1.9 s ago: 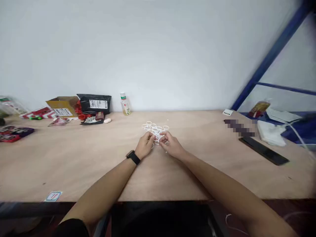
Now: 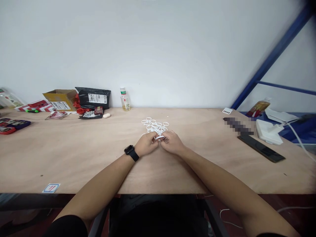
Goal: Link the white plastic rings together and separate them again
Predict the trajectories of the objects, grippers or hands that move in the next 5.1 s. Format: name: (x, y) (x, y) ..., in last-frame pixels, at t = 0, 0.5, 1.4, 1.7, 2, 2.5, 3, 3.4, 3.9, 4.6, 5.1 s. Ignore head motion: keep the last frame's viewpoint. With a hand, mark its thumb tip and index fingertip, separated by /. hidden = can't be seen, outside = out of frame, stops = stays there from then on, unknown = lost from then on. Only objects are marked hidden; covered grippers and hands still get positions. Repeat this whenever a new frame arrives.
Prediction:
white plastic ring: (160, 138) (159, 135) (139, 137) (133, 137) (133, 137) (133, 137) (133, 137) hidden hidden hidden hidden
white plastic ring: hidden hidden (150, 141) (152, 142) (158, 143) (160, 142) (154, 140) (144, 139) (131, 137) stops
white plastic ring: hidden hidden hidden hidden hidden hidden hidden (146, 138) (151, 138) (160, 142) (155, 142)
left hand: (157, 142)/(158, 141) (158, 138)/(158, 137) (137, 132)/(140, 131) (152, 140)/(151, 141) (157, 138)/(156, 139) (160, 140)/(159, 141) (155, 135)/(155, 135) (137, 133)/(139, 132) (153, 141)/(152, 140) (160, 140)/(160, 142) (156, 138)/(159, 138)
right hand: (163, 140)/(163, 142) (163, 137)/(160, 136) (160, 143)/(156, 141) (158, 143)/(155, 142) (159, 138)/(157, 137) (163, 140)/(160, 138) (162, 138)/(158, 132) (161, 139)/(159, 138) (161, 140)/(157, 138) (164, 140)/(159, 141) (165, 138)/(158, 133)

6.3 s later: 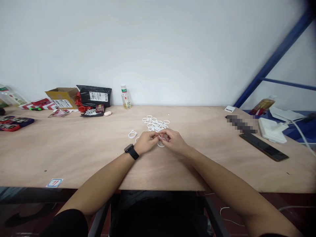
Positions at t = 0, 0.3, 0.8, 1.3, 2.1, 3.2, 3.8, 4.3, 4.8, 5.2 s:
white plastic ring: (161, 143) (161, 142) (158, 144) (150, 142) (138, 138) hidden hidden hidden hidden hidden
white plastic ring: hidden hidden hidden (170, 139) (161, 142) hidden hidden hidden hidden hidden
white plastic ring: hidden hidden hidden hidden hidden hidden (161, 132) (160, 141) (161, 141) (147, 144)
left hand: (158, 138)/(162, 139) (157, 138)/(163, 137) (156, 138)/(159, 140) (147, 136)/(146, 139) (158, 138)/(162, 139) (150, 136)/(150, 141) (159, 135)/(160, 130) (162, 137)/(159, 141) (162, 138)/(160, 141) (157, 134)/(153, 137)
right hand: (162, 138)/(158, 135) (161, 138)/(158, 132) (159, 141)/(156, 134) (173, 133)/(170, 134) (163, 138)/(159, 139) (165, 137)/(159, 132) (164, 131)/(162, 127) (162, 136)/(159, 135) (163, 137)/(161, 136) (165, 133)/(161, 129)

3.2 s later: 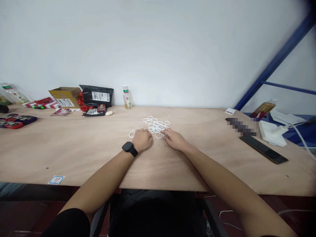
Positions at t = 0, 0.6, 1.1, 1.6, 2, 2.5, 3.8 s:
white plastic ring: hidden (162, 132) (160, 141) (161, 141) (147, 144) (146, 143) hidden
white plastic ring: hidden hidden hidden hidden hidden (167, 134) (161, 139)
left hand: (151, 137)/(150, 141) (159, 135)/(160, 130) (162, 137)/(159, 141) (163, 138)/(160, 141) (157, 134)/(154, 137) (148, 138)/(145, 140) (162, 138)/(159, 141)
right hand: (165, 137)/(159, 132) (165, 131)/(162, 127) (163, 136)/(159, 135) (163, 138)/(161, 137) (165, 133)/(161, 129) (169, 136)/(165, 135) (162, 135)/(162, 137)

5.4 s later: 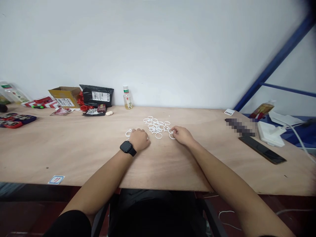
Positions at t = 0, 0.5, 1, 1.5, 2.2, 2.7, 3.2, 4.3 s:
white plastic ring: (172, 135) (162, 139) (161, 140) (163, 138) hidden hidden hidden hidden
white plastic ring: hidden hidden hidden hidden (167, 130) (169, 130) (160, 136) (158, 136)
left hand: (148, 138)/(144, 139) (163, 138)/(161, 140) (163, 137)/(160, 143) (164, 138)/(162, 141) (149, 137)/(144, 140) (158, 133)/(157, 132) (158, 134)/(160, 133) (150, 132)/(152, 136)
right hand: (175, 134)/(171, 131) (165, 135)/(160, 132) (163, 137)/(159, 136) (165, 136)/(161, 137) (170, 133)/(167, 129) (165, 132)/(167, 127) (156, 137)/(158, 137) (157, 140)/(158, 135)

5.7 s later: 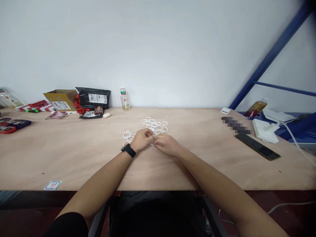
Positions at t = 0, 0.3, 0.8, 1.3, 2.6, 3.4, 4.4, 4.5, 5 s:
white plastic ring: (153, 141) (152, 142) (152, 141) (153, 139) (160, 137) (161, 135) (154, 145) stops
right hand: (155, 144)/(154, 147) (153, 145)/(152, 147) (153, 147)/(151, 146) (155, 144)/(154, 143) (161, 140)/(161, 137) (165, 135)/(161, 137) (159, 140)/(156, 139) (160, 137)/(157, 137) (160, 137)/(157, 134)

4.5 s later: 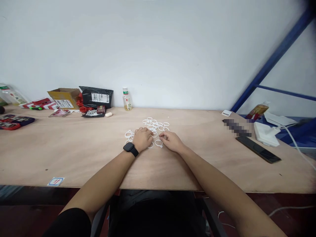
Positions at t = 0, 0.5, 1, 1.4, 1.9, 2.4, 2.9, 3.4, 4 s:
white plastic ring: hidden (154, 133) (157, 132) (160, 131) (160, 138) (160, 139) (161, 140) hidden hidden
left hand: (151, 136)/(153, 136) (155, 139)/(151, 141) (159, 140)/(157, 134) (159, 140)/(160, 134) (159, 135)/(160, 134) (160, 137)/(159, 135) (162, 140)/(162, 139) (150, 136)/(151, 140) (158, 137)/(158, 135)
right hand: (161, 138)/(158, 137) (162, 137)/(158, 135) (161, 135)/(158, 129) (160, 134)/(159, 128) (160, 135)/(158, 132) (160, 136)/(158, 133) (163, 138)/(162, 137) (162, 139)/(155, 135) (160, 136)/(158, 137)

